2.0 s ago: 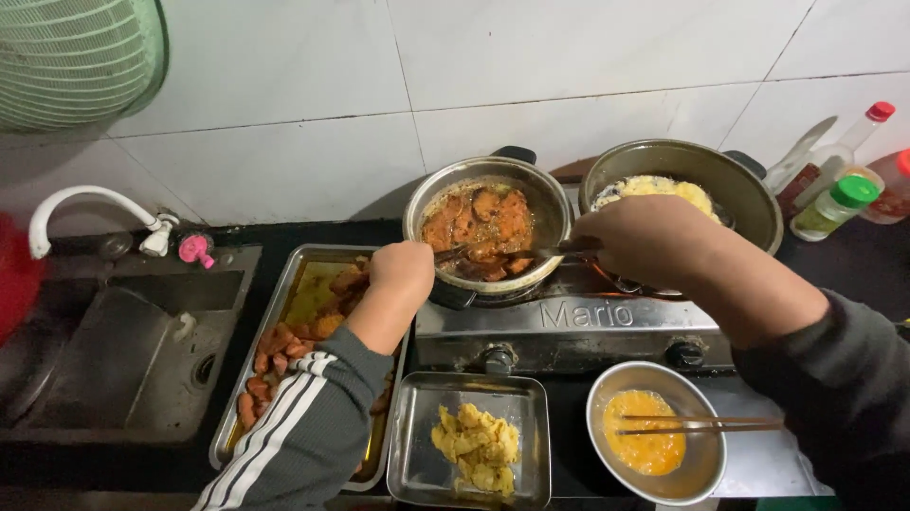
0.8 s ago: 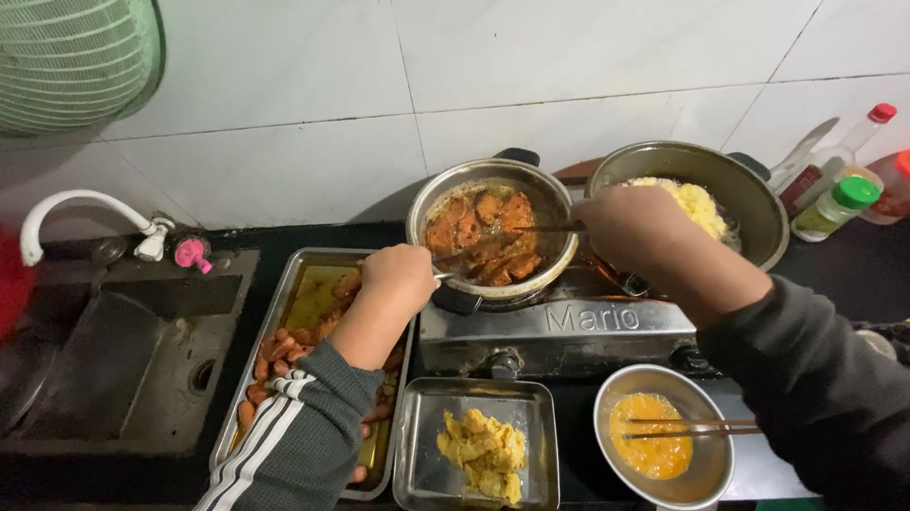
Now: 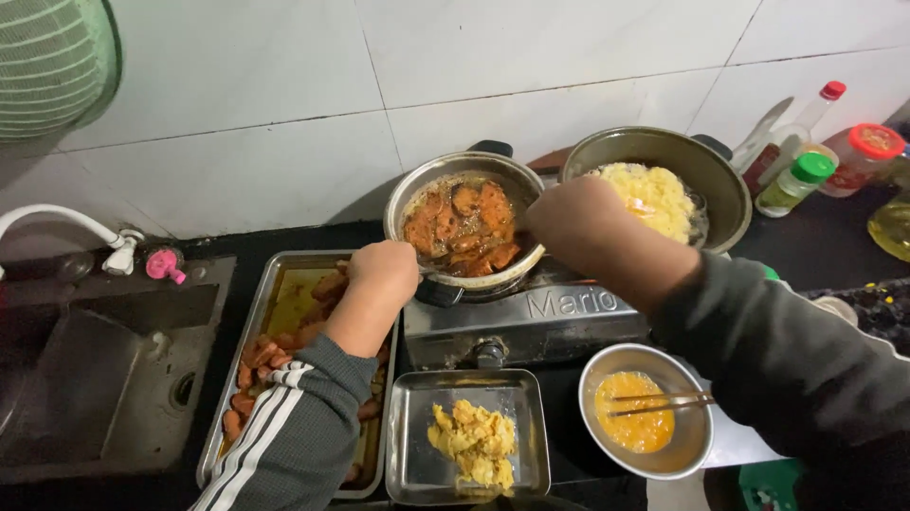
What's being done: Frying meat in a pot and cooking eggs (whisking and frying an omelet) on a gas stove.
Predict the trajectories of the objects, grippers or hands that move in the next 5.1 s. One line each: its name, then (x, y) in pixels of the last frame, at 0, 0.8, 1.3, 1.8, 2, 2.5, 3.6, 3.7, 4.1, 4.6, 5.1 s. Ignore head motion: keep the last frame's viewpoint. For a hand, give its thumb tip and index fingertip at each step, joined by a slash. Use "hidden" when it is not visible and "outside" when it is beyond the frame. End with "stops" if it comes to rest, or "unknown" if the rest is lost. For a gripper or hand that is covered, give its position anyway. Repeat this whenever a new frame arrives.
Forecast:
metal tongs: (429, 264) (432, 261) (424, 254) (401, 231) (396, 224) (355, 224) (422, 198) (444, 181) (543, 185) (564, 191) (702, 200)
wooden-handled knife: (518, 234) (515, 231) (513, 229) (492, 216) (482, 224) (477, 231) (835, 459) (813, 455) (766, 375) (776, 379) (776, 379)
left hand: (401, 272)/(396, 282) (411, 270)/(398, 269) (401, 263)/(388, 274) (386, 246)/(374, 259) (380, 241)/(365, 251) (356, 242)/(339, 236) (405, 226)/(410, 236) (426, 216)/(432, 228) (531, 219)/(526, 228) (549, 233)/(547, 240) (691, 255)/(698, 250)
right hand: (560, 225)/(560, 232) (543, 252)/(537, 261) (546, 232)/(538, 221) (524, 231)/(512, 209) (517, 237)/(497, 227) (507, 241)/(492, 228) outside/(859, 508) outside/(829, 494) (779, 446)/(775, 403) (849, 406)/(870, 378) (716, 321)/(702, 270)

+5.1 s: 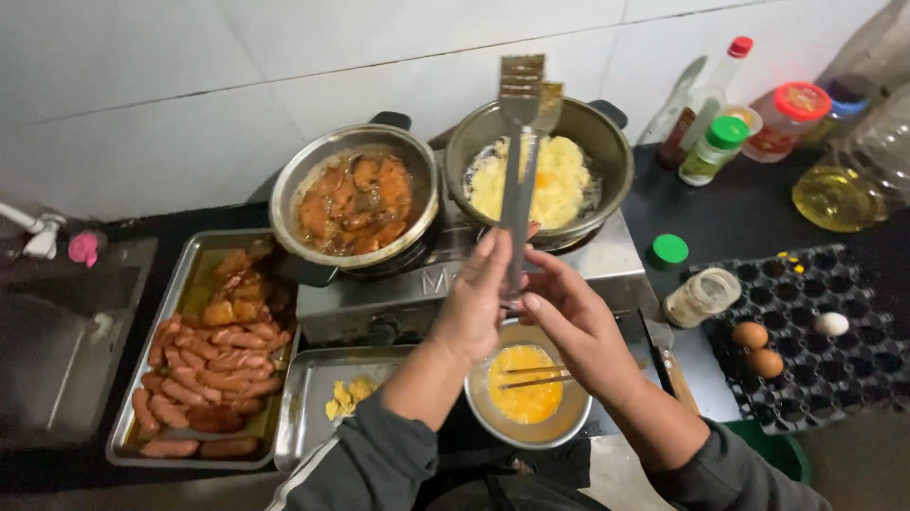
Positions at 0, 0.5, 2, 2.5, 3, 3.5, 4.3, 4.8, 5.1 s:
metal tongs: (519, 177) (587, 158) (621, 173) (619, 176) (611, 175) (615, 177) (602, 179) (616, 174) (630, 135)
left hand: (505, 235)/(524, 229) (471, 260)/(482, 245) (475, 250)/(466, 249) (469, 250)/(464, 248) (473, 248)/(467, 243) stops
right hand: (528, 301)/(528, 249) (596, 239)/(589, 239) (663, 160)/(646, 152) (662, 185)/(647, 154) (654, 164)/(635, 150) (660, 190)/(645, 154) (642, 183)/(622, 156) (648, 185)/(634, 146) (655, 131)/(666, 132)

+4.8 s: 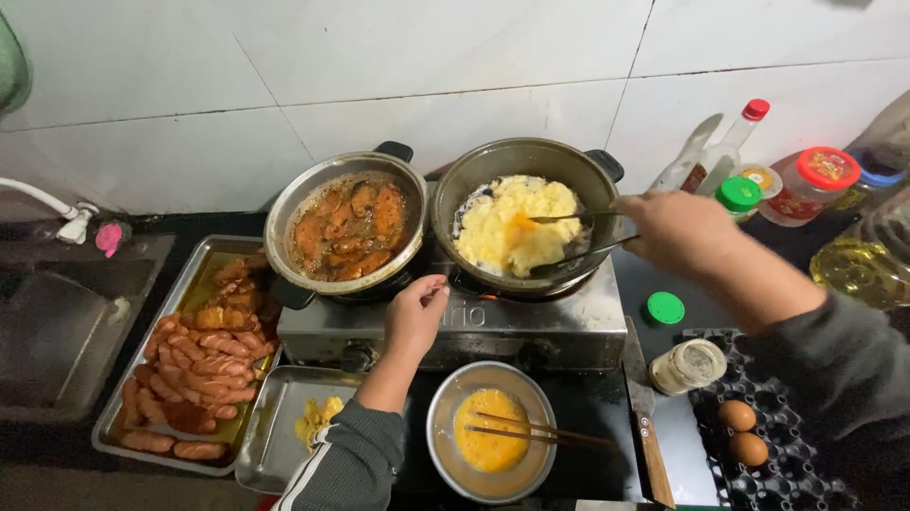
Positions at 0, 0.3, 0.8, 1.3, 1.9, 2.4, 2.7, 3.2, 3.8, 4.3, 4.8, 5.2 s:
metal tongs: (597, 231) (614, 194) (616, 202) (606, 191) (595, 209) (606, 186) (604, 200) (604, 192) (588, 200) (559, 197) (542, 198) (537, 199)
omelet: (519, 224) (516, 221) (516, 222) (514, 223) (509, 222) (509, 222) (506, 224) (507, 225) (509, 224) (502, 226) (500, 224) (493, 219)
right hand: (628, 247)/(618, 205) (637, 194)/(654, 194) (631, 194)/(649, 201) (622, 186)/(642, 191) (616, 197)/(625, 204) (613, 190)/(635, 189) (616, 199)/(631, 203) (629, 185)/(641, 190) (597, 194)/(612, 214) (571, 193)/(580, 200) (558, 196)/(560, 194) (568, 199)/(568, 193)

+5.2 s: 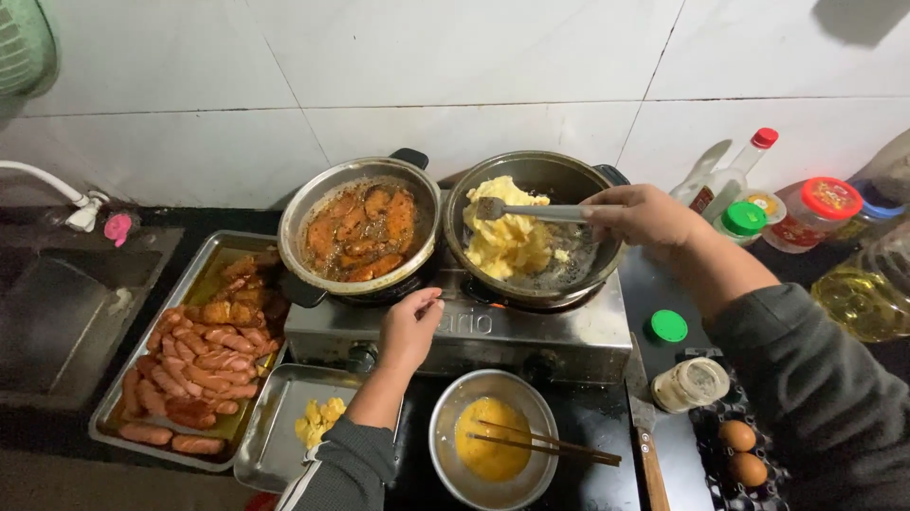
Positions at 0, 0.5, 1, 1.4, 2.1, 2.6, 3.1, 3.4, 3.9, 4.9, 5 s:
metal tongs: (552, 213) (608, 172) (565, 218) (562, 210) (593, 243) (556, 241) (548, 223) (565, 213) (548, 216) (543, 223) (540, 239)
omelet: (508, 230) (568, 171) (526, 233) (531, 225) (523, 235) stops
left hand: (439, 307)/(438, 294) (425, 308)/(426, 296) (427, 317)/(429, 305) (438, 317)/(440, 305) (463, 302)/(459, 288) (462, 303)/(459, 290) (451, 306)/(450, 292) (449, 311)/(450, 298) (432, 322)/(434, 309) (434, 327)/(436, 314) (430, 329)/(432, 315)
right hand: (582, 214)/(582, 209) (632, 184)/(630, 166) (585, 209)/(579, 204) (577, 220)/(584, 203) (620, 231)/(621, 242) (577, 235)/(581, 251) (575, 224)/(576, 217) (590, 224)/(582, 200) (573, 226)/(570, 202) (557, 232)/(556, 216) (559, 239)/(558, 223)

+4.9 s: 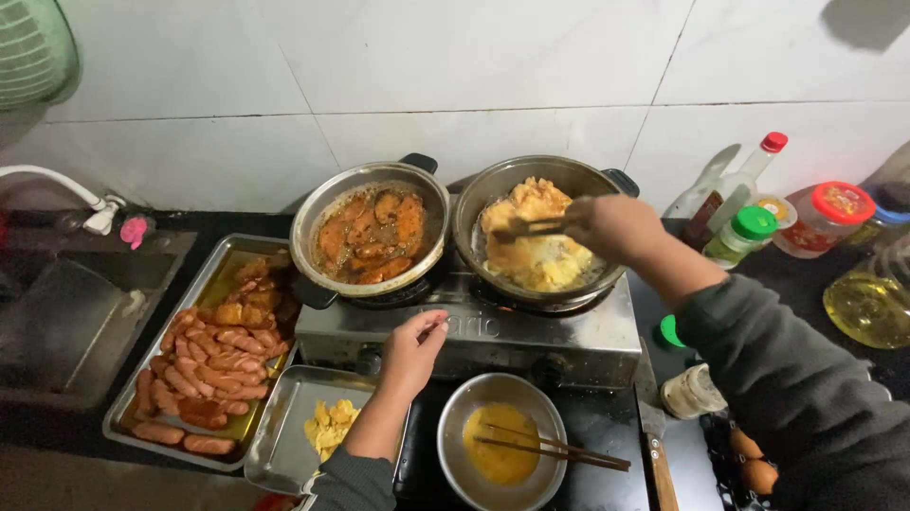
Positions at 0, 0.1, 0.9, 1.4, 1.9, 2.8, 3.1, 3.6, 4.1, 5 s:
metal tongs: (552, 226) (549, 241) (657, 208) (499, 252) (358, 232) (348, 240) (353, 242) (318, 232) (324, 249) (406, 214)
frying meat pieces: (370, 234) (370, 234) (370, 234) (370, 234) (359, 236) (357, 237) (360, 236) (344, 235) (348, 237) (361, 238)
left hand: (443, 328)/(445, 315) (439, 330)/(441, 316) (317, 372)/(320, 357) (286, 385)/(291, 371) (212, 388)/(227, 377) (226, 364)/(240, 350) (223, 371)/(238, 357) (226, 365)/(242, 351) (227, 368)/(243, 355) (296, 336)/(303, 323)
right hand: (566, 234)/(565, 218) (568, 242)/(567, 226) (692, 251)/(669, 250) (534, 273)/(533, 251) (369, 238)/(386, 243) (354, 244)/(374, 256) (360, 244)/(373, 254) (325, 241)/(344, 245) (332, 251)/(348, 259) (412, 222)/(437, 219)

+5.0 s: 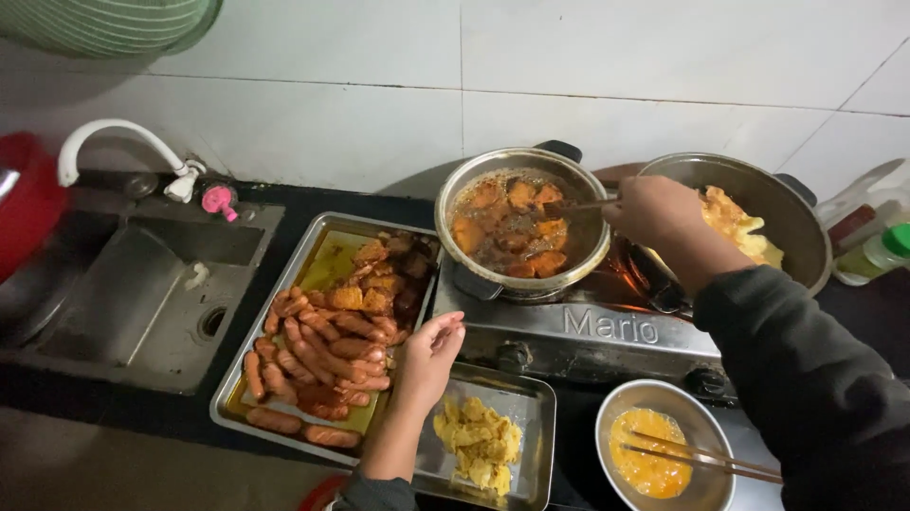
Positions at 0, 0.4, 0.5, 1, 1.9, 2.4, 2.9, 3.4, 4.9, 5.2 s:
metal tongs: (590, 206) (608, 210) (610, 210) (587, 207) (586, 221) (549, 218) (588, 224) (573, 212) (545, 216) (545, 202)
left hand: (464, 330)/(462, 315) (464, 332)/(467, 318) (461, 333)/(465, 319) (459, 336)/(463, 322) (445, 338)/(449, 324) (440, 340)/(444, 326) (448, 336)/(452, 320) (446, 337)/(450, 323) (432, 337)/(437, 322) (423, 339)/(426, 325)
right hand: (603, 215)/(623, 213) (626, 207)/(630, 224) (626, 207)/(630, 225) (586, 204)/(603, 216) (581, 220)/(601, 218) (576, 235)/(563, 220) (590, 227)/(607, 242) (576, 217)/(592, 223) (556, 226)/(568, 226) (552, 203)/(562, 224)

